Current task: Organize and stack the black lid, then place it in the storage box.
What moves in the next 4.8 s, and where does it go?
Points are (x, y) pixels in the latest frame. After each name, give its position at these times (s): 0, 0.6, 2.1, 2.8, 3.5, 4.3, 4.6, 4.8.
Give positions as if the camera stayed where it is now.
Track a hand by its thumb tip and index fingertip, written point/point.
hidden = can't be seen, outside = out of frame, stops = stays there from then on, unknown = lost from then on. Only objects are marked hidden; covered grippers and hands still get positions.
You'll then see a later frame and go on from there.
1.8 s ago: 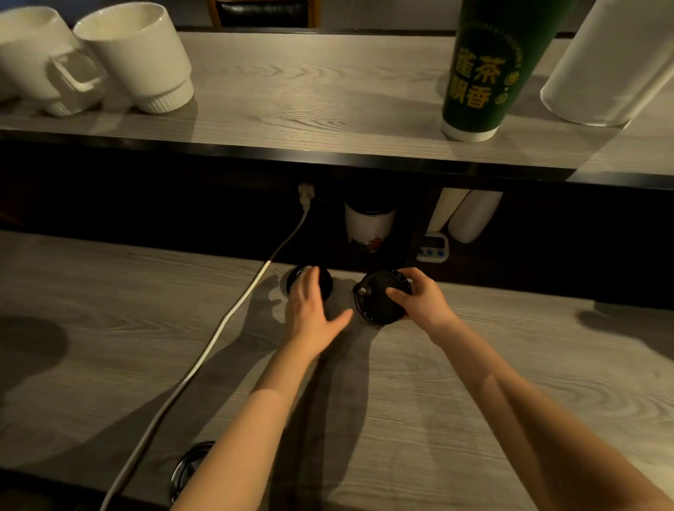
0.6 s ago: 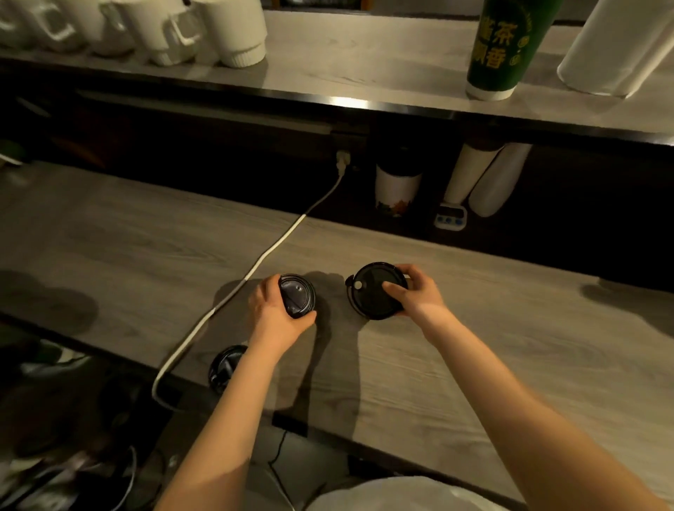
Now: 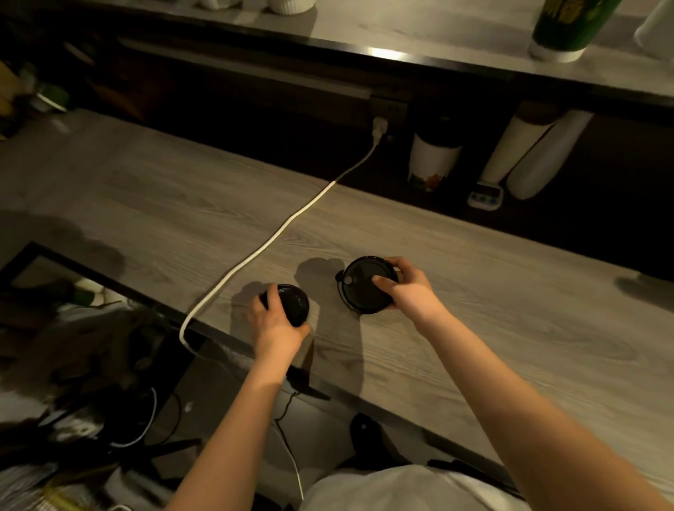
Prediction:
large black cup lid with white plug: (368, 284) (425, 274) outside outside outside outside outside outside
small black cup lid: (288, 305) (347, 286) outside outside outside outside stops
left hand: (306, 323)/(272, 285) (360, 306)/(334, 261) outside outside outside outside outside outside
right hand: (373, 278)/(376, 264) (432, 268)/(438, 255) outside outside outside outside outside outside

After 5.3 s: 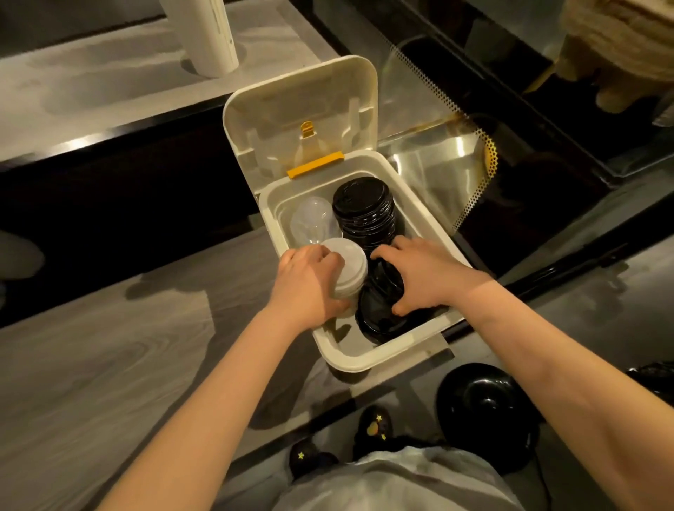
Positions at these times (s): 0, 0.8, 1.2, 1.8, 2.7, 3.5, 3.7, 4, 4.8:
large black cup lid with white plug: (392, 277) (394, 284) (403, 291) (403, 287) (405, 293) stops
left hand: (355, 295)/(342, 255) (353, 297)/(351, 301) (361, 306)/(374, 303) (390, 308)/(376, 278) (375, 303)/(373, 277) (318, 228)/(318, 212) (319, 237)/(319, 215) (306, 243)/(316, 206) (349, 270)/(355, 259)
right hand: (390, 311)/(368, 250) (390, 295)/(381, 248) (395, 282)/(388, 251) (390, 266)/(392, 260) (399, 278)/(392, 247) (379, 227)/(366, 202) (376, 226)/(363, 201) (370, 227)/(360, 201) (373, 212)/(362, 183)

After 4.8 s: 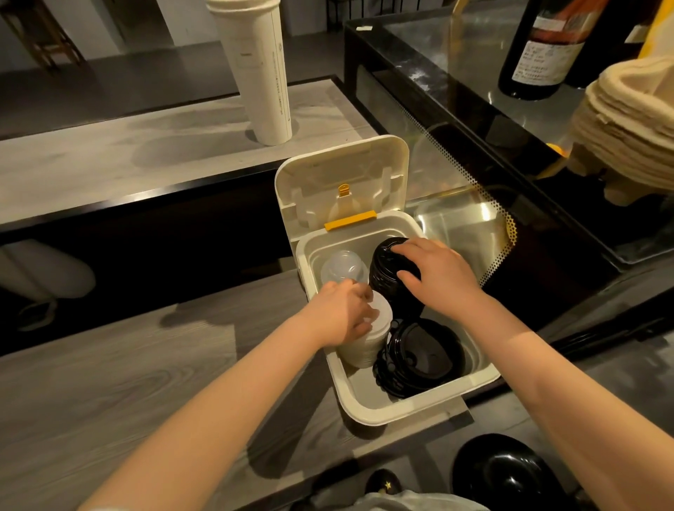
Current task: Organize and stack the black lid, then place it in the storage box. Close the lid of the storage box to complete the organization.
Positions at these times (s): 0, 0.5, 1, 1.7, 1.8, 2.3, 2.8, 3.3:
white storage box with hinged lid: (390, 314) (393, 304) (396, 287) (408, 329) (407, 343) (392, 333) (386, 316) (371, 285)
left hand: (372, 320)/(378, 309) (313, 175)/(308, 151) (315, 154)/(307, 159) (327, 162)/(326, 154) (339, 215)/(337, 198) (405, 408)/(404, 362) (393, 393)/(388, 339) (376, 357)/(371, 305)
right hand: (398, 267)/(390, 240) (373, 170)/(363, 130) (345, 150)/(359, 158) (379, 152)/(382, 144) (388, 204)/(388, 182) (436, 385)/(429, 317) (425, 371)/(420, 309) (407, 336)/(404, 279)

